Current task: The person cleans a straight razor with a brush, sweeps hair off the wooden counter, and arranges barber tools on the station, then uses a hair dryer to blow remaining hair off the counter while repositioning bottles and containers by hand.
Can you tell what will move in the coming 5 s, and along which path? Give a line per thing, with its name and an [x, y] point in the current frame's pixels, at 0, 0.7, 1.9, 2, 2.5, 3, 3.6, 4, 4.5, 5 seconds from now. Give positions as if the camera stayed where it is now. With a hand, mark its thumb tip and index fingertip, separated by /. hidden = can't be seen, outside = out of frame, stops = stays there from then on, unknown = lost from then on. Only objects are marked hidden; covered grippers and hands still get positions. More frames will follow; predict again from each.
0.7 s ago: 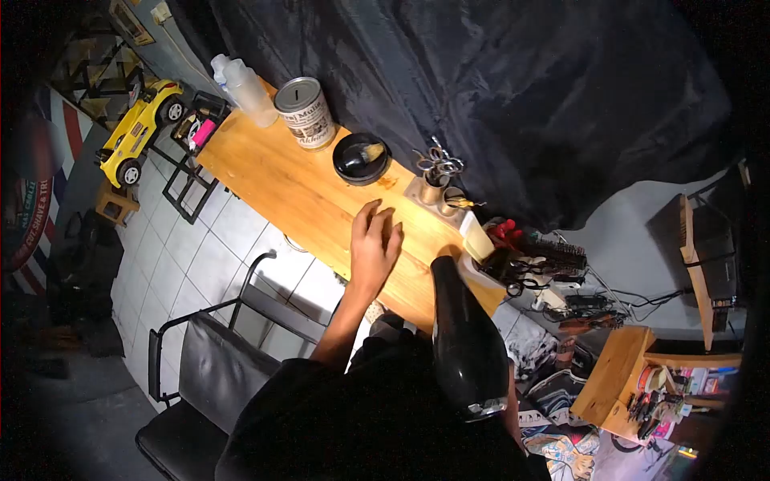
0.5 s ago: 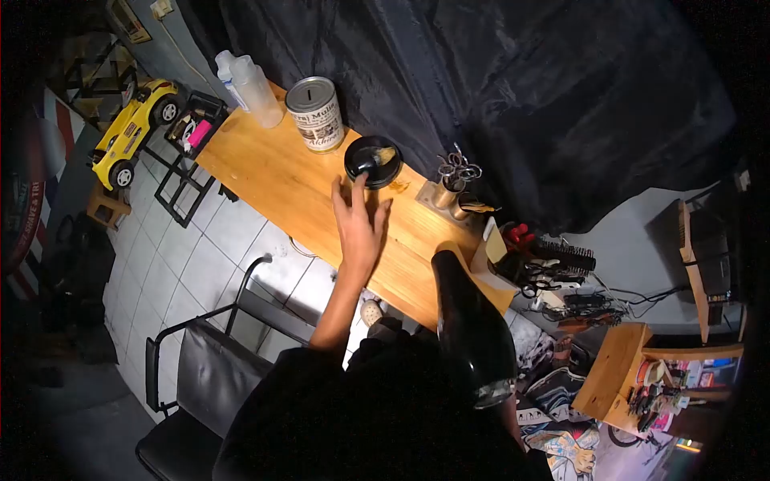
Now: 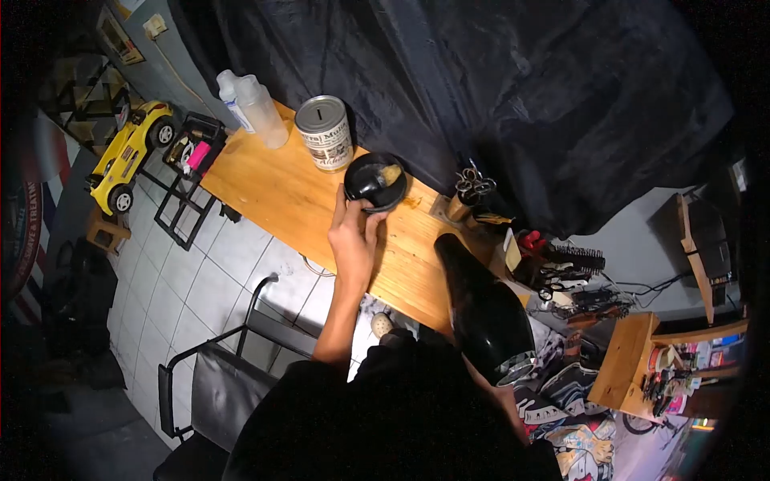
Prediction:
black hair dryer: [490, 315] [480, 308] [464, 269] [461, 267] [427, 257] [435, 248] [419, 249] [401, 251] [351, 236] [331, 215]
left hand: [377, 212]/[367, 206] [388, 216]/[376, 207] [381, 206]/[370, 194] [384, 210]/[371, 189] [353, 132]/[305, 114] [358, 133]/[309, 111] [329, 218]/[301, 200] [320, 249]/[292, 232] [299, 241]/[285, 226] [279, 125]/[248, 109]
right hand: [469, 354]/[469, 345] [461, 336]/[461, 330] [437, 294]/[436, 291] [434, 293]/[434, 292] [416, 277]/[417, 281] [411, 279]/[413, 288] [413, 293]/[413, 303] [393, 298]/[395, 312] [333, 274]/[339, 292] [309, 248]/[311, 255]

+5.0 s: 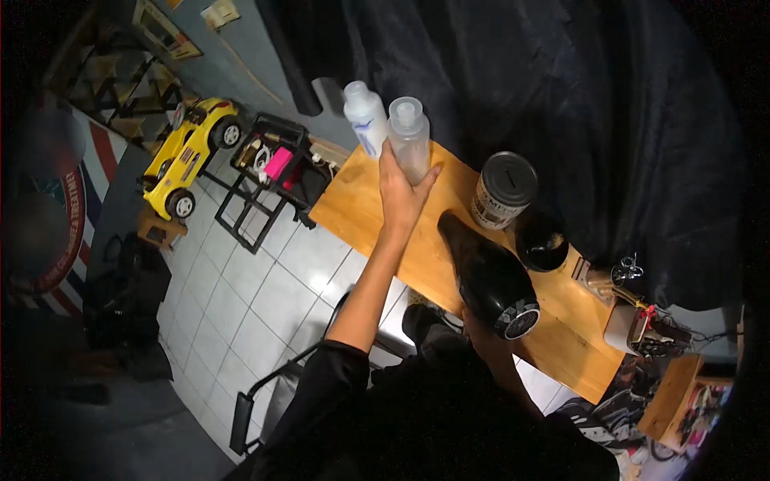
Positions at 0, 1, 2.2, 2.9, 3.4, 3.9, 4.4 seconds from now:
black hair dryer: [491, 279] [444, 271] [472, 269] [477, 268] [474, 265] [440, 253] [433, 250]
clear plastic bottle: [409, 141] [427, 131] [428, 139] [419, 127] stops
white bottle with blue label: [367, 120] [367, 120] [367, 120] [367, 120] [367, 120] [350, 106] [370, 114]
left hand: [437, 168]/[392, 140] [439, 160]/[415, 134] [438, 179]/[418, 150] [436, 170]/[416, 145] [417, 174]/[389, 158] [374, 112]/[347, 98] [389, 132]/[364, 108]
right hand: [466, 313]/[467, 320] [434, 312]/[467, 278] [440, 306]/[462, 282] [439, 304]/[457, 292] [437, 303]/[453, 296] [416, 302]/[435, 275] [407, 298]/[434, 271]

